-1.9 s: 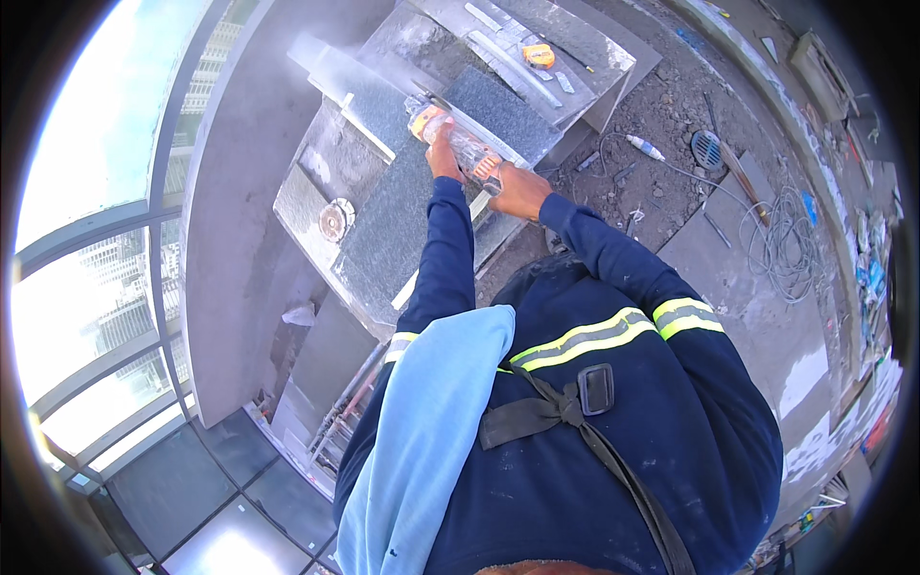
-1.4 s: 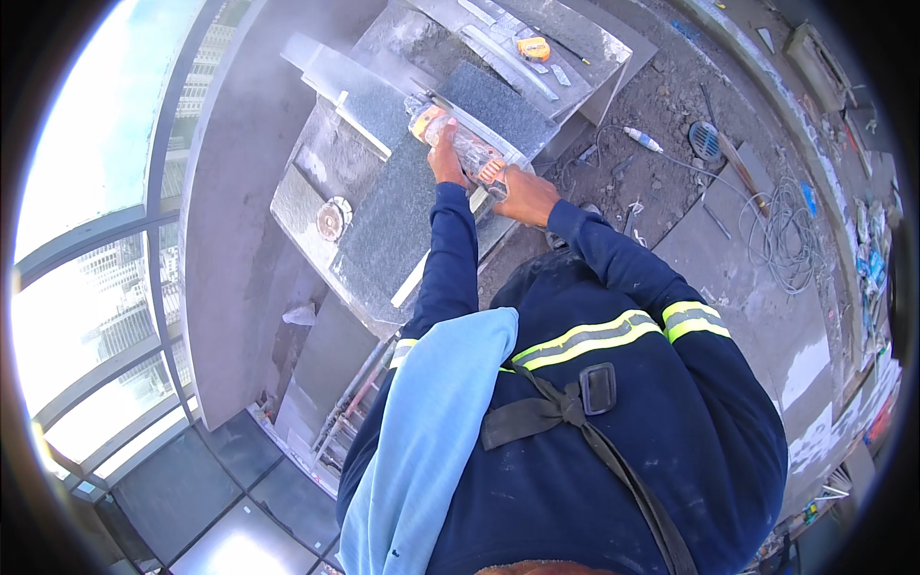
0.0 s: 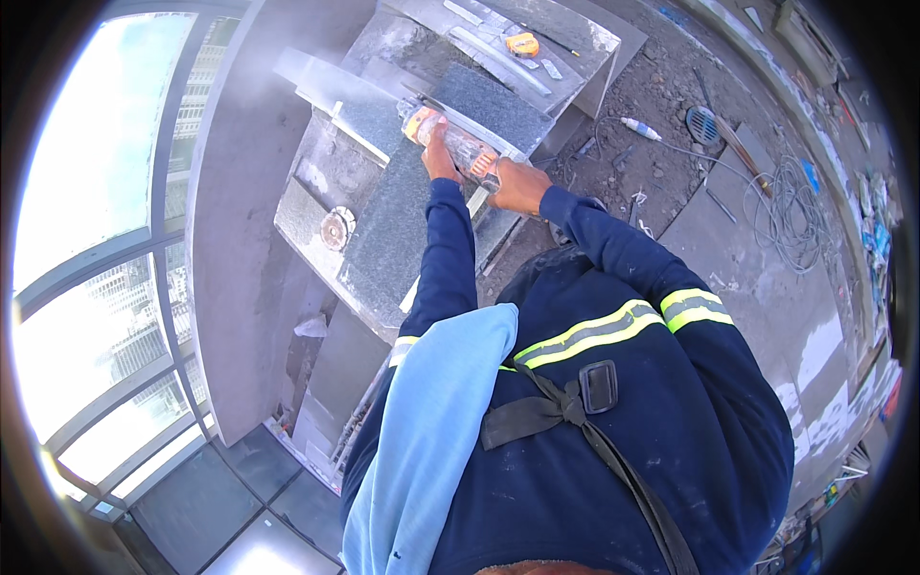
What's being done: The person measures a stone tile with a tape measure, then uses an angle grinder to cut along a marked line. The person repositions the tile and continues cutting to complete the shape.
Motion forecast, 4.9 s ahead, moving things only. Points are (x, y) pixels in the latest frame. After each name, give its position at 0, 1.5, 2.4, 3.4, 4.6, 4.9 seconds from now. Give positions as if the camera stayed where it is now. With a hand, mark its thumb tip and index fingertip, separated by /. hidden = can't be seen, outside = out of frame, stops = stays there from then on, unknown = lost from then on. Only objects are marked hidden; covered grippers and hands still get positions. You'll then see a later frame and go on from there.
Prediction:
orange and gray angle grinder: (463, 147) (471, 152) (478, 157) stops
left hand: (441, 122)/(444, 122) (449, 128)/(453, 128) (456, 133)/(457, 131) stops
right hand: (493, 201)/(502, 175) (504, 208)/(513, 183) (514, 216)/(521, 188) (506, 210)/(514, 184) (515, 215)/(524, 188) (513, 214)/(521, 187)

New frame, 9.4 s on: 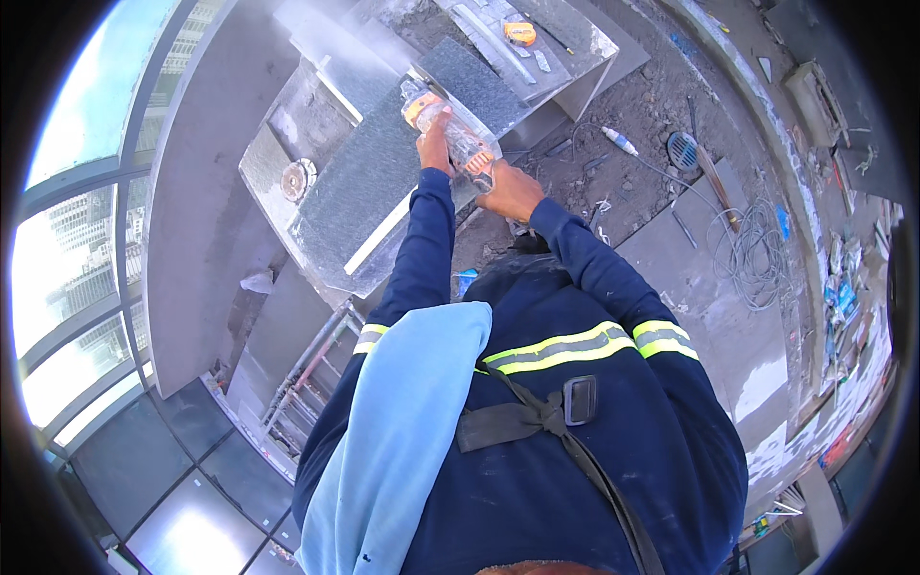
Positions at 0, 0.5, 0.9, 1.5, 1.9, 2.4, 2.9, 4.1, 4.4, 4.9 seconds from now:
orange and gray angle grinder: (460, 141) (475, 150) (467, 148) (464, 149) (474, 159) (468, 153) (471, 156) (478, 163) stops
left hand: (446, 112)/(447, 113) (458, 123)/(456, 120) (451, 119)/(452, 118) (449, 117)/(450, 117) (459, 127)/(459, 126) (452, 121)/(453, 121) (457, 125)/(458, 124) (462, 131)/(462, 129) stops
right hand: (481, 202)/(498, 176) (495, 214)/(513, 189) (487, 209)/(505, 184) (485, 209)/(501, 184) (500, 221)/(513, 197) (489, 213)/(505, 187) (494, 218)/(511, 192) (501, 225)/(517, 201) stops

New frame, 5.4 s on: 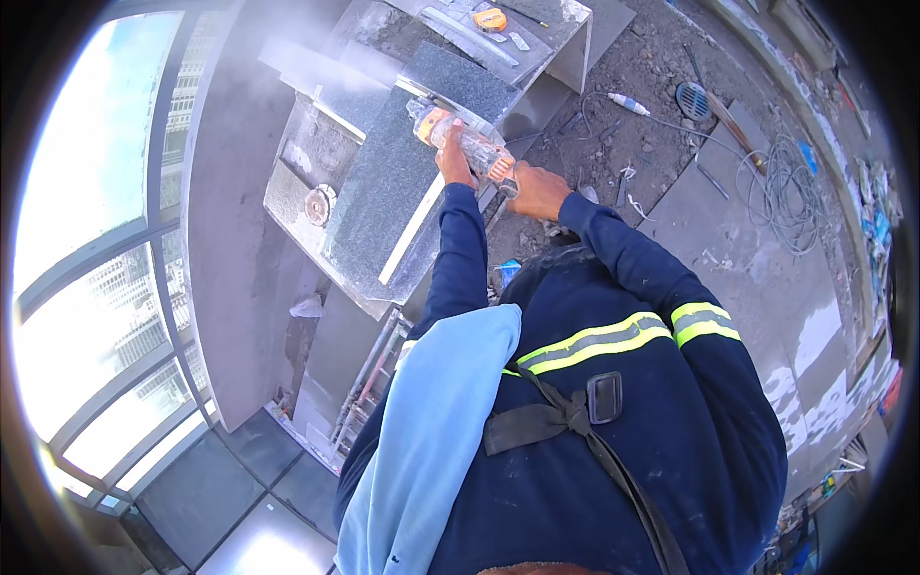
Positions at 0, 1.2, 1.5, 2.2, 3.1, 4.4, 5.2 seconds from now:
orange and gray angle grinder: (479, 149) (493, 162) (485, 156) (490, 158) (487, 158) (502, 166) (502, 167)
left hand: (457, 124)/(459, 123) (471, 134)/(474, 132) (463, 127)/(465, 125) (467, 131)/(468, 128) (466, 129)/(468, 128) (478, 138)/(478, 134) (479, 138)/(478, 135)
right hand: (512, 205)/(523, 177) (527, 220)/(540, 192) (518, 211)/(530, 183) (524, 215)/(536, 187) (522, 214)/(534, 186) (536, 223)/(547, 196) (537, 223)/(548, 197)

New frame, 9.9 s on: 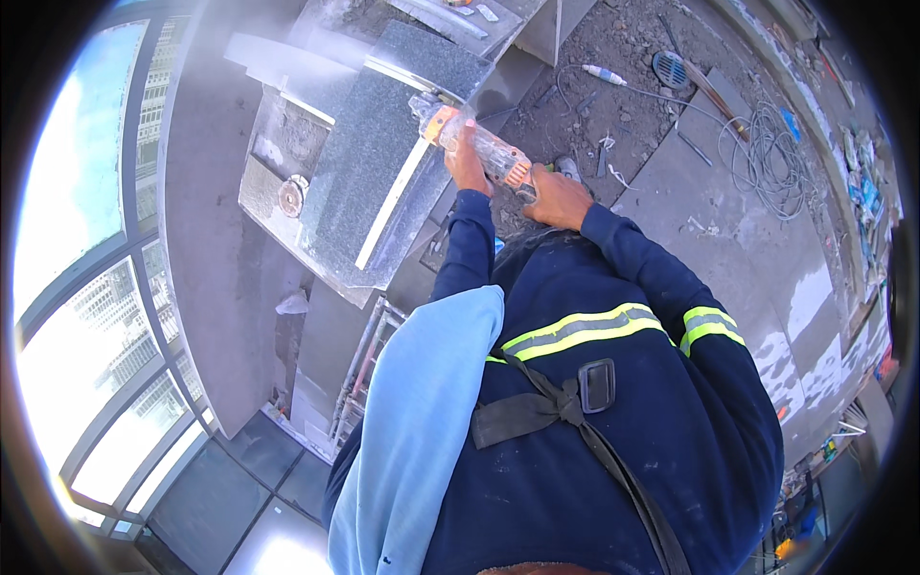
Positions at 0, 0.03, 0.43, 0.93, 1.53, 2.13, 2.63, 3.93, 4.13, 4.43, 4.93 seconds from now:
orange and gray angle grinder: (493, 154) (493, 152) (498, 152) (491, 148) (493, 150) (493, 148) (496, 151) (494, 153) (498, 155) (490, 155) (432, 193)
left hand: (467, 124)/(468, 123) (466, 122)/(466, 121) (471, 122)/(470, 121) (467, 119)/(465, 117) (470, 122)/(468, 120) (469, 123)/(468, 121) (470, 122)/(469, 121) (471, 123)/(469, 122) (474, 126)/(470, 125) (463, 127)/(463, 124) (385, 182)/(392, 170)
right hand: (529, 210)/(540, 182) (528, 208)/(539, 181) (533, 208)/(544, 180) (526, 203)/(538, 176) (529, 206)/(541, 180) (528, 207)/(540, 179) (529, 206)/(541, 179) (526, 210)/(539, 180) (528, 211)/(541, 181) (521, 209)/(540, 184) (487, 76)/(492, 85)

